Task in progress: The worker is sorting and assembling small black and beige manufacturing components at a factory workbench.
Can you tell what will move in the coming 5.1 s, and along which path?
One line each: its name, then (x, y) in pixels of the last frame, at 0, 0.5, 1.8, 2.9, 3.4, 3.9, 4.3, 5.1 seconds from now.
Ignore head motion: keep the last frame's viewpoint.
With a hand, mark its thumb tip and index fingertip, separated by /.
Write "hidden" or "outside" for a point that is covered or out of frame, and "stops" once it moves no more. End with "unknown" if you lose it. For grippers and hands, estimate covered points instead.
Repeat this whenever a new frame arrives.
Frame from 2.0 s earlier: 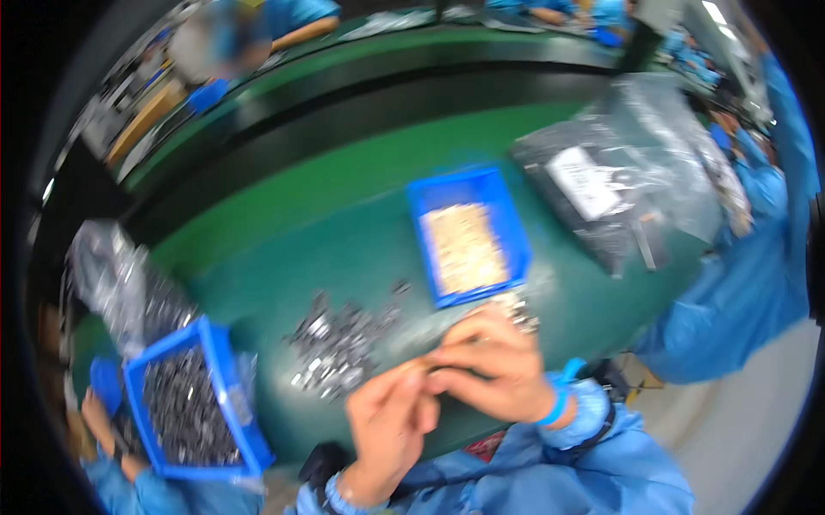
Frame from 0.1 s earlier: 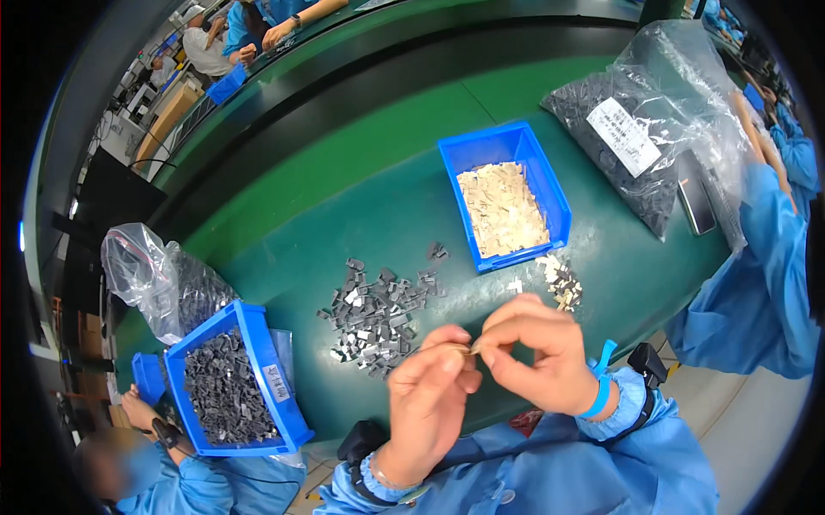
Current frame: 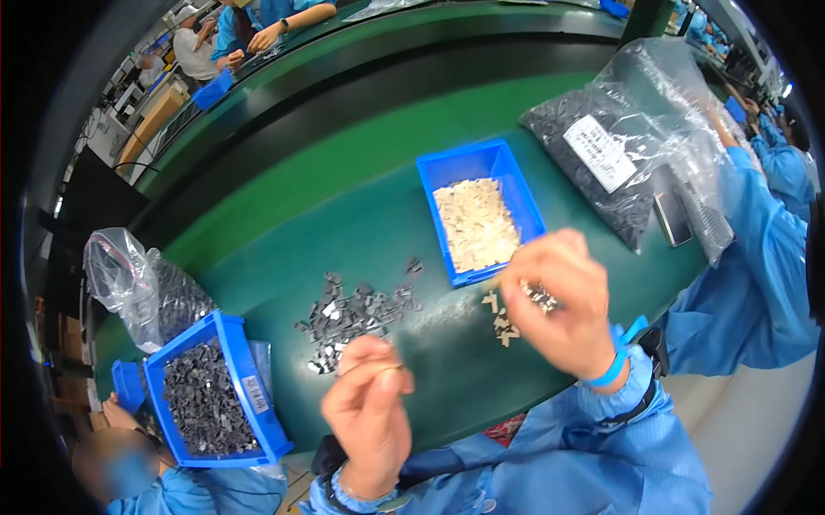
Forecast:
small black adhesive strip: (397, 368) (448, 385) (468, 343) (570, 338) (573, 332) (548, 323) (511, 332) (556, 335)
left hand: (396, 376)/(401, 366) (437, 396)/(446, 398) (427, 432)/(417, 407) (481, 219)/(489, 210) (395, 228)/(383, 192) (410, 336)/(415, 299) (396, 347)/(383, 321) (473, 176)/(474, 171)
right hand: (508, 288)/(507, 287) (505, 268)/(508, 264) (482, 341)/(487, 334) (575, 344)/(582, 337) (575, 338)/(580, 330) (551, 331)/(557, 324) (517, 337)/(521, 328) (561, 339)/(568, 331)

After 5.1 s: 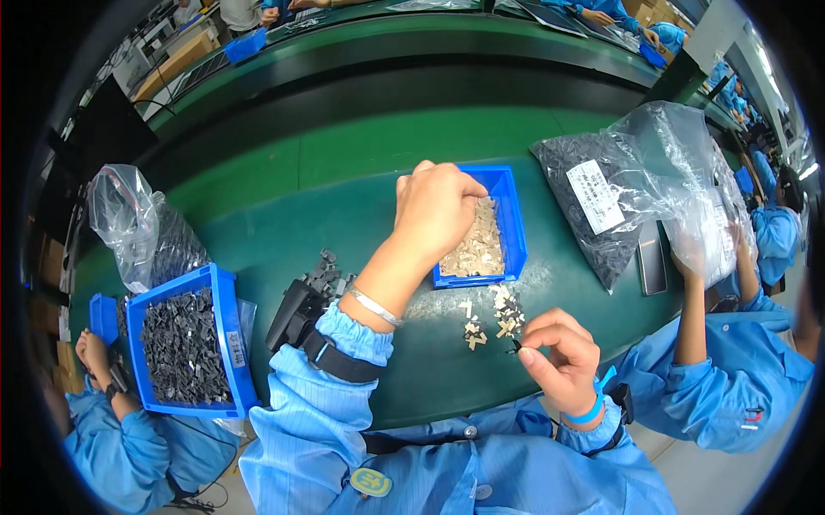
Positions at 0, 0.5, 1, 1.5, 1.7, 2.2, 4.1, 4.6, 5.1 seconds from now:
small black adhesive strip: (514, 346) (522, 330) hidden hidden hidden hidden hidden (685, 291) (674, 305)
dark grey plastic clip: hidden hidden hidden (363, 350) (397, 369) (346, 363) (386, 368) hidden hidden
left hand: (471, 192)/(473, 188) (335, 288)/(341, 270) (351, 337)/(347, 320) (347, 345)/(345, 336) (376, 374)/(388, 359) (351, 358)/(365, 330) (381, 374)/(389, 355) (403, 372)/(412, 355) (413, 360)/(418, 348)
right hand: (519, 351)/(525, 346) (523, 338)/(529, 333) (484, 350)/(492, 345) (429, 361)/(441, 337) (412, 380)/(426, 332) (396, 366)/(395, 337) (552, 345)/(559, 333) (636, 297)/(686, 292) (623, 296)/(674, 289)

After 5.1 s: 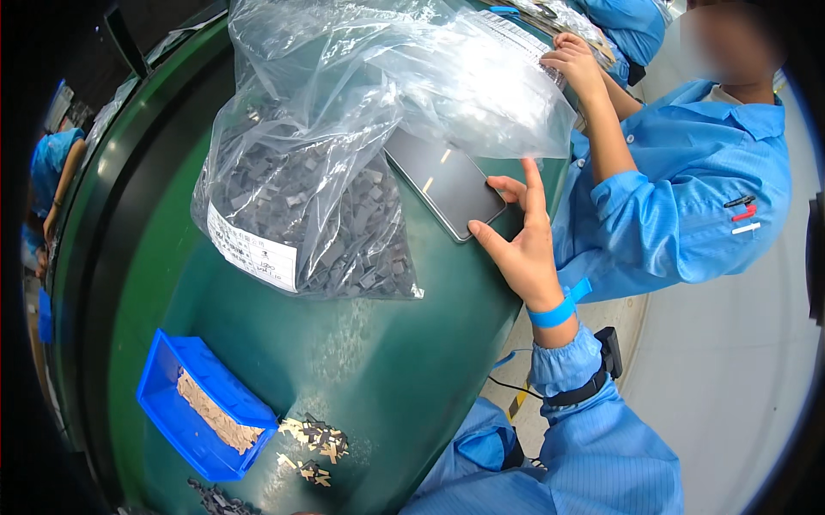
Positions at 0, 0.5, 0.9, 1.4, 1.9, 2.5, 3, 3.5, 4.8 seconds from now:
small black adhesive strip: (544, 177) (545, 207) (545, 230) outside outside outside outside outside outside
left hand: outside/(316, 513) outside outside outside outside outside outside outside outside
right hand: (467, 232)/(525, 155) (465, 227)/(510, 149) (544, 245)/(547, 230) outside outside outside outside outside outside

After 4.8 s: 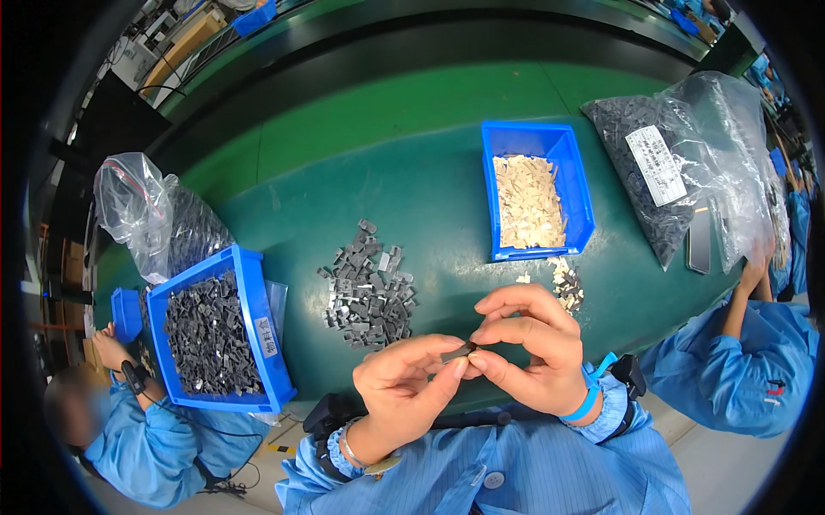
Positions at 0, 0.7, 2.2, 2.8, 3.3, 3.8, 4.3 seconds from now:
small black adhesive strip: hidden hidden hidden (519, 298) (500, 351) (495, 354) (490, 353)
left hand: (459, 364)/(457, 338) (488, 372)/(506, 328) (282, 342)/(267, 311) (500, 335)/(502, 306) (491, 349)/(505, 353) (490, 368)/(498, 359) (485, 364)/(494, 357)
right hand: (474, 356)/(480, 331) (486, 365)/(498, 362) (533, 296)/(532, 277) (521, 303)/(528, 297) (506, 357)/(507, 345) (512, 356)/(514, 343) (503, 360)/(505, 347)

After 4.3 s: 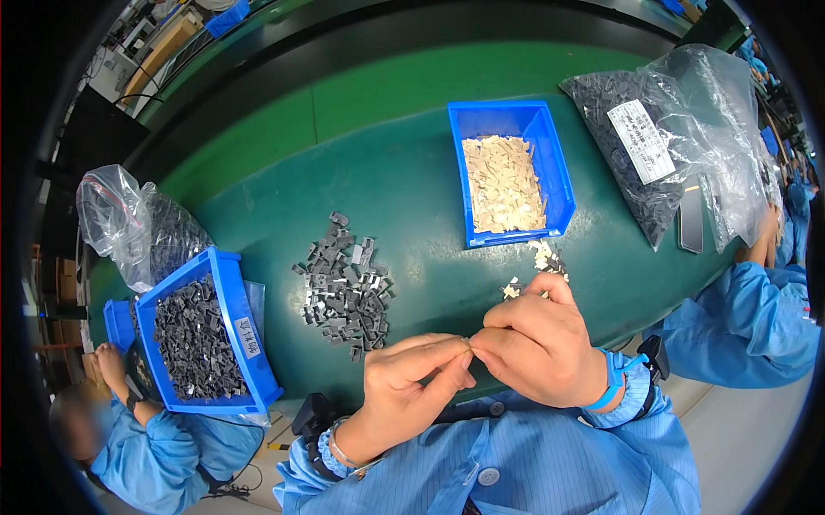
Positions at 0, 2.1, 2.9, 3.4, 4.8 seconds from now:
small black adhesive strip: (469, 344) (439, 323) (388, 319) (409, 328) (510, 283)
beige backing paper: hidden (443, 325) (495, 253) hidden hidden
left hand: (465, 355)/(474, 347) (433, 333)/(434, 314) (387, 333)/(391, 319) (398, 340)/(400, 334) (382, 259)/(370, 255)
right hand: (484, 351)/(483, 337) (461, 335)/(460, 324) (511, 262)/(511, 256) (533, 209)/(535, 209) (510, 297)/(520, 288)

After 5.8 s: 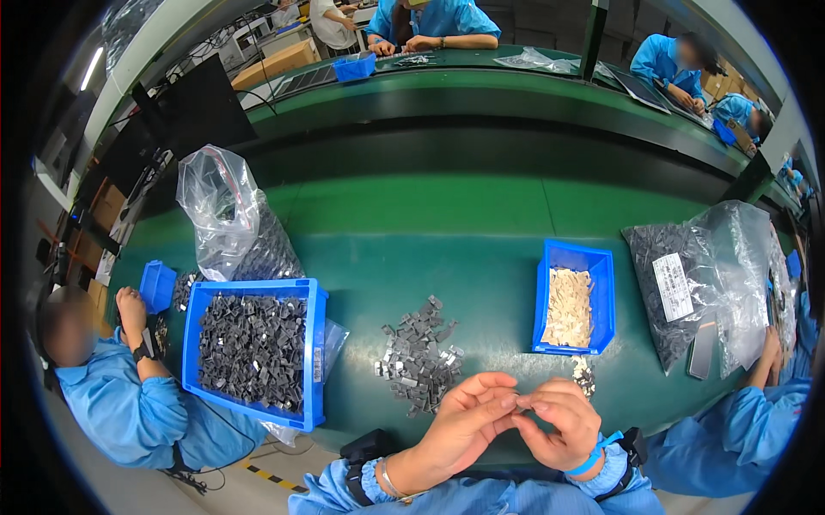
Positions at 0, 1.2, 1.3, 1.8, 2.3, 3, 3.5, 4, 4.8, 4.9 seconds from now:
small black adhesive strip: hidden (523, 393) (524, 389) (517, 392) (515, 394) (516, 396) (514, 400) (515, 398) (516, 416) (515, 417)
dark grey plastic clip: (520, 403) (509, 404) (509, 403) (506, 402) (506, 404) (507, 403) (503, 403) (505, 400) (510, 416) (509, 417)
left hand: (501, 399)/(514, 382) (506, 418)/(509, 391) (507, 419)/(511, 392) (503, 415)/(506, 391) (505, 418)/(509, 394) (504, 416)/(508, 393) (503, 411)/(507, 393) (502, 412)/(505, 388) (500, 426)/(510, 394) (501, 426)/(511, 391)
right hand: (510, 418)/(532, 403) (527, 403)/(528, 396) (528, 402)/(529, 395) (521, 403)/(522, 397) (518, 405)/(522, 399) (515, 405)/(524, 402) (520, 405)/(521, 405) (520, 405)/(522, 402) (528, 417)/(522, 416) (527, 415)/(522, 416)

